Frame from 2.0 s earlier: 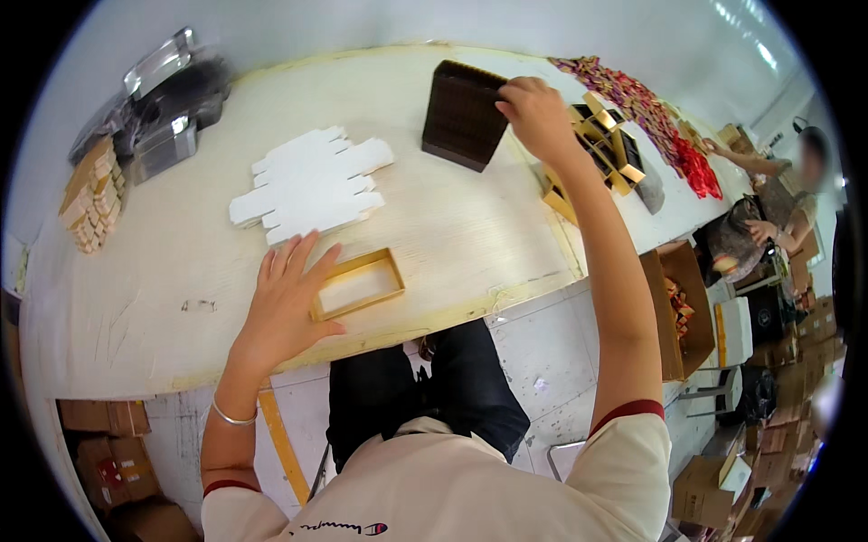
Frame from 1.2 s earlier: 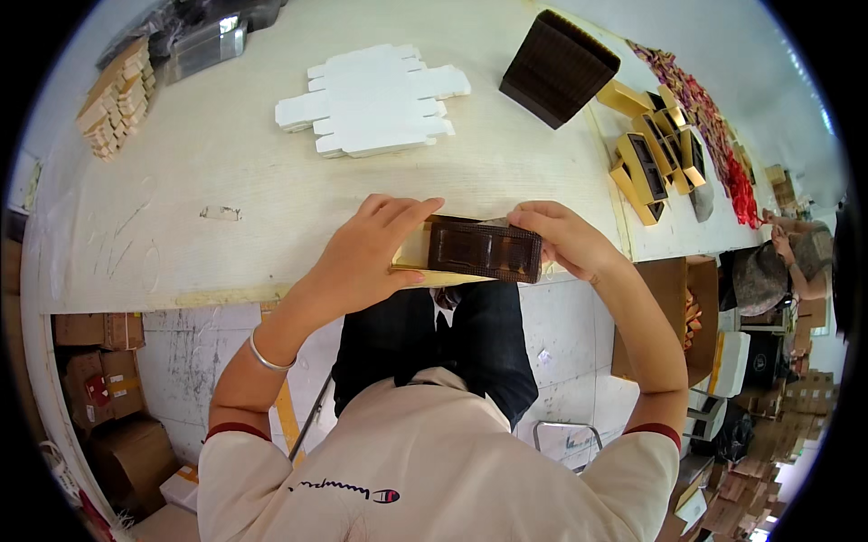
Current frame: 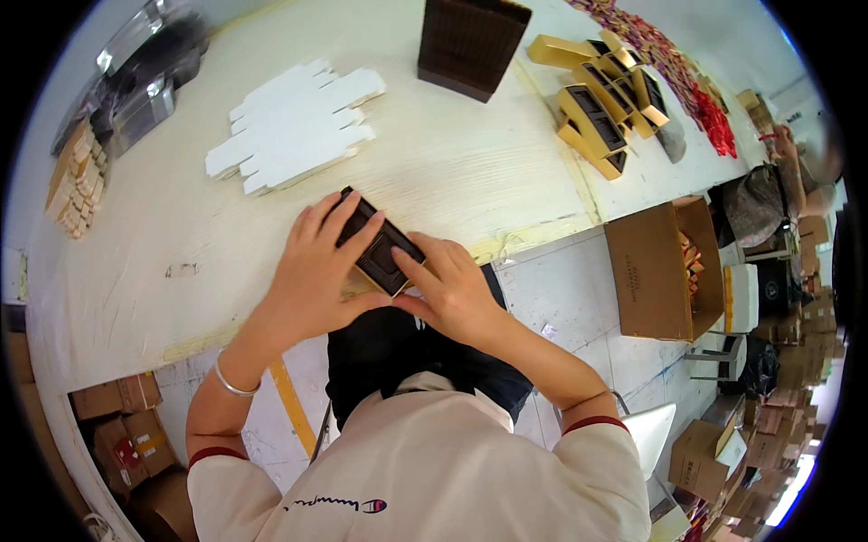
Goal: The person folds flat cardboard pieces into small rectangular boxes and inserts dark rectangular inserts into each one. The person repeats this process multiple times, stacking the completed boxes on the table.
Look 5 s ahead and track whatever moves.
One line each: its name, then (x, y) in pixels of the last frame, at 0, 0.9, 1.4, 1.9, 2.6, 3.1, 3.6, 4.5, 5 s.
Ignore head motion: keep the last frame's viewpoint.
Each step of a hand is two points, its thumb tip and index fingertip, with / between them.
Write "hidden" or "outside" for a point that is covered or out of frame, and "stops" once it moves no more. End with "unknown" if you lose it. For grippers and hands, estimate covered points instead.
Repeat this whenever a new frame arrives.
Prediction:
gold cardboard box: (370, 251) (584, 123) stops
dark plastic insert: (377, 244) (593, 116) stops
gold cardboard box: hidden (303, 122) (363, 227) (364, 230) (367, 272) (368, 267) (366, 258) (382, 241) (378, 231)
left hand: (378, 295)/(375, 214) (246, 179)/(249, 170) (362, 281)/(356, 260) (364, 265)/(356, 250) (333, 260)/(346, 253) (354, 260)/(354, 255) (372, 286)/(357, 261) (391, 298)/(377, 292) (388, 294)/(380, 264)
right hand: (401, 304)/(401, 253) (450, 196)/(465, 156) (412, 279)/(405, 247) (410, 260)/(408, 250) (418, 308)/(412, 287) (396, 300)/(391, 288) (401, 276)/(383, 252) (406, 300)/(386, 274) (408, 289)/(409, 267)

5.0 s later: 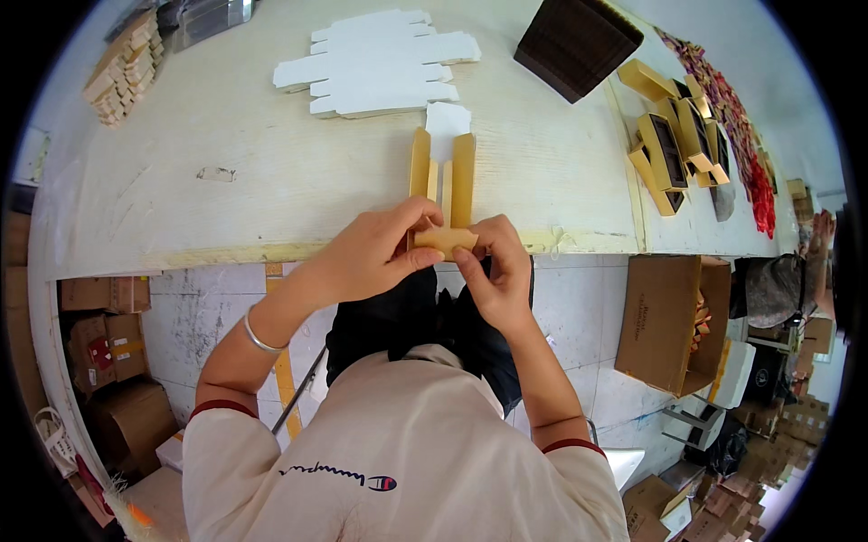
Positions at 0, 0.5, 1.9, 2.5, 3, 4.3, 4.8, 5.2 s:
gold cardboard box: (442, 190) (447, 188) (432, 203) (464, 201) (431, 180) (460, 177) (472, 165) (477, 164)
left hand: (434, 256)/(435, 223) (441, 260)/(437, 240) (398, 248)/(410, 229) (439, 252)/(435, 235) (444, 234)/(440, 227) (458, 227)/(464, 217) (456, 218)/(457, 209) (456, 215)/(460, 205)
right hand: (454, 257)/(463, 235) (447, 260)/(444, 239) (488, 264)/(465, 244) (480, 252)/(481, 237) (451, 228)/(447, 224) (471, 228)/(469, 222) (475, 258)/(479, 196) (477, 267)/(483, 199)

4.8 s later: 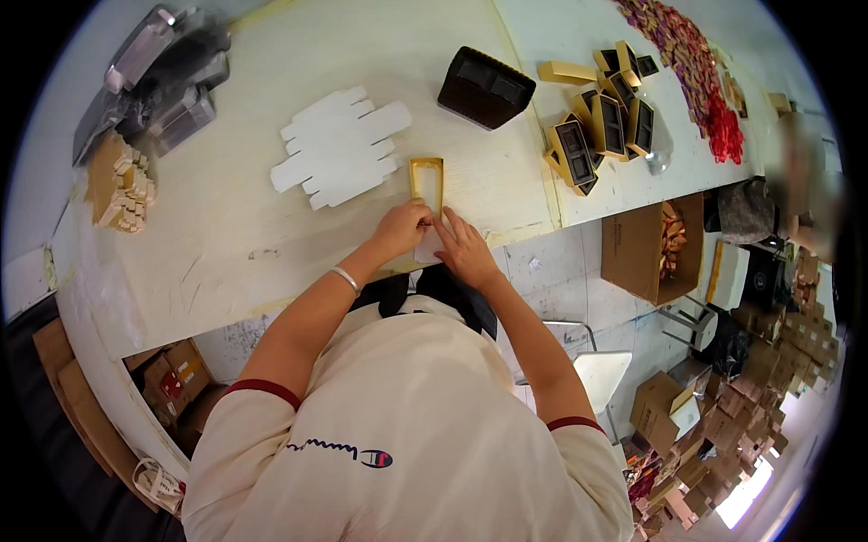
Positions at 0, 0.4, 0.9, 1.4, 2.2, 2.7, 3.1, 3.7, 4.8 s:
gold cardboard box: (427, 190) (430, 189) (426, 185) (433, 197) (433, 182) (435, 178) (434, 181) (442, 224) (444, 200)
dark plastic insert: (491, 79) (491, 79) (491, 79) (491, 79) (491, 79) (491, 79) (491, 79) (491, 79) (489, 191)
left hand: (424, 229)/(423, 224) (424, 228)/(425, 222) (418, 237)/(432, 217) (421, 236)/(427, 217) (425, 213)/(427, 206) (423, 217)/(423, 212) (420, 220)/(420, 216) (426, 197)/(434, 197) (429, 218)/(427, 178)
right hand: (442, 251)/(435, 217) (444, 258)/(437, 219) (442, 231)/(445, 211) (437, 240)/(439, 226) (431, 223)/(434, 198) (429, 219)/(432, 212) (434, 221)/(437, 218) (454, 271)/(465, 230) (518, 184)/(514, 193)

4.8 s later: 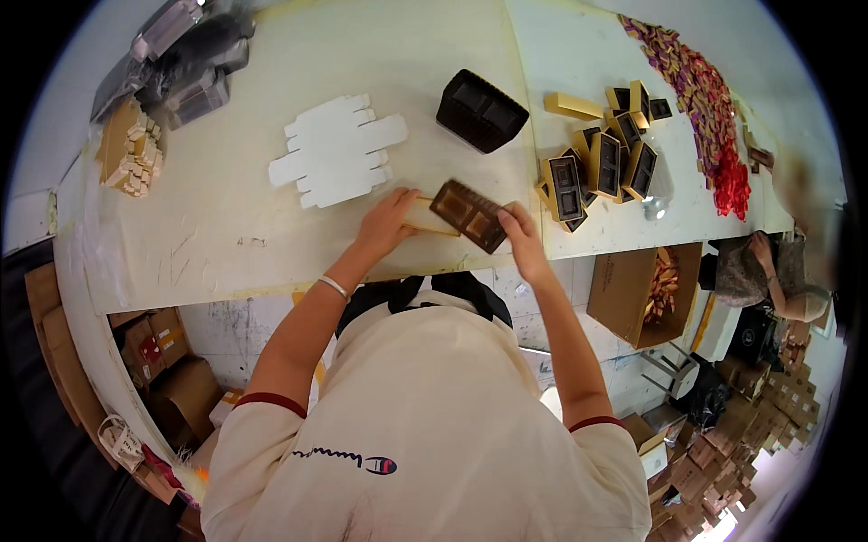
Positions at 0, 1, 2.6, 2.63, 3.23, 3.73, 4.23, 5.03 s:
gold cardboard box: (429, 217) (431, 219) (420, 215) (418, 216) (410, 215) (466, 221) (637, 139) (637, 139)
dark plastic insert: (469, 215) (438, 212) (422, 209) (421, 211) (413, 211) (467, 216) (643, 138) (643, 138)
gold cardboard box: (336, 150) (336, 150) (336, 150) (336, 150) (336, 150) (336, 150) (338, 147) (416, 203)
left hand: (412, 232)/(415, 193) (421, 239)/(421, 177) (410, 231)/(407, 179) (406, 233)/(406, 182) (391, 211)/(398, 190) (385, 207)/(378, 186) (340, 199)/(337, 184) (398, 234)/(399, 225)
right hand: (498, 212)/(494, 221) (449, 233)/(453, 211) (436, 223)/(436, 200) (436, 223)/(437, 198) (422, 240)/(423, 219) (481, 242)/(482, 222) (486, 188)/(494, 166) (423, 241)/(429, 232)

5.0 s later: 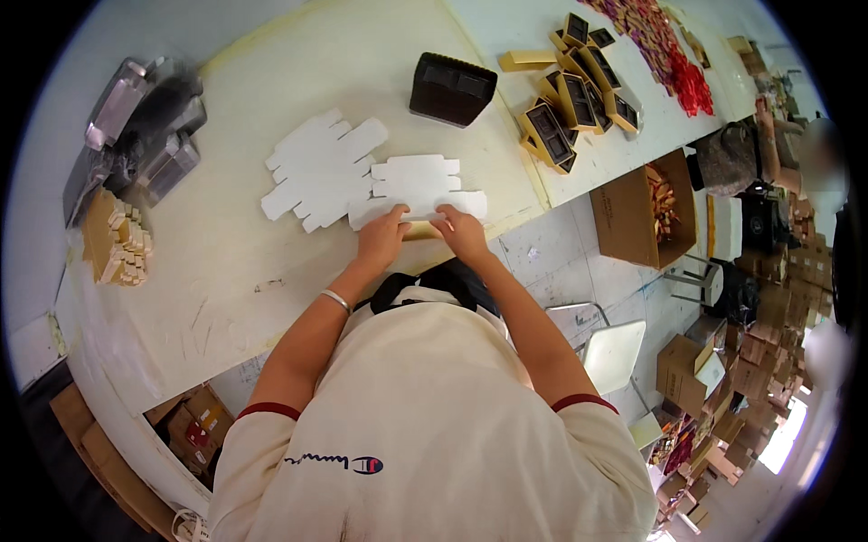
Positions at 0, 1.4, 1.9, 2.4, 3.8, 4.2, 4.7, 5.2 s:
gold cardboard box: (416, 196) (436, 186) (434, 219) (437, 210) (430, 192) stops
left hand: (409, 232)/(407, 223) (411, 200)/(402, 183) (412, 192)/(416, 188) (414, 215)/(419, 203) (421, 238)/(421, 216) (401, 228)/(411, 217) (399, 236)/(409, 223) (422, 229)/(424, 212)
right hand: (434, 231)/(437, 221) (438, 218)/(432, 199) (454, 263)/(438, 243) (446, 221)/(449, 207) (445, 214)/(440, 209) (441, 230)/(436, 212) (437, 238)/(435, 220) (431, 223)/(428, 208)

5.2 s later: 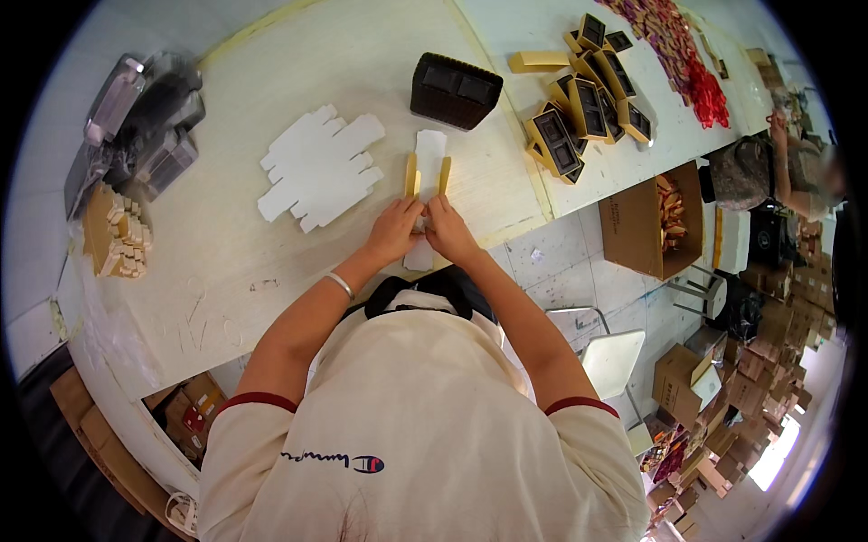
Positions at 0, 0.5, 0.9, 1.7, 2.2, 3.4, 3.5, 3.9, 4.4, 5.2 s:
gold cardboard box: (426, 194) (424, 193) (421, 190) (422, 185) (418, 181) (427, 179) (428, 179) (426, 181) (429, 194) (426, 216)
left hand: (420, 232)/(423, 215) (422, 234)/(426, 229) (420, 229)/(420, 225) (424, 229)/(423, 214) (422, 224)/(423, 211) (419, 225)/(414, 220) (420, 224)/(414, 221) (411, 226)/(406, 222) (401, 234)/(390, 216) (412, 247)/(416, 217)
right hand: (429, 227)/(427, 211) (444, 241)/(422, 212) (443, 250)/(427, 224) (428, 230)/(429, 201) (429, 234)/(427, 213) (429, 227)/(434, 222) (430, 226)/(435, 220) (427, 229)/(431, 225) (418, 260)/(403, 229) (457, 233)/(442, 224)

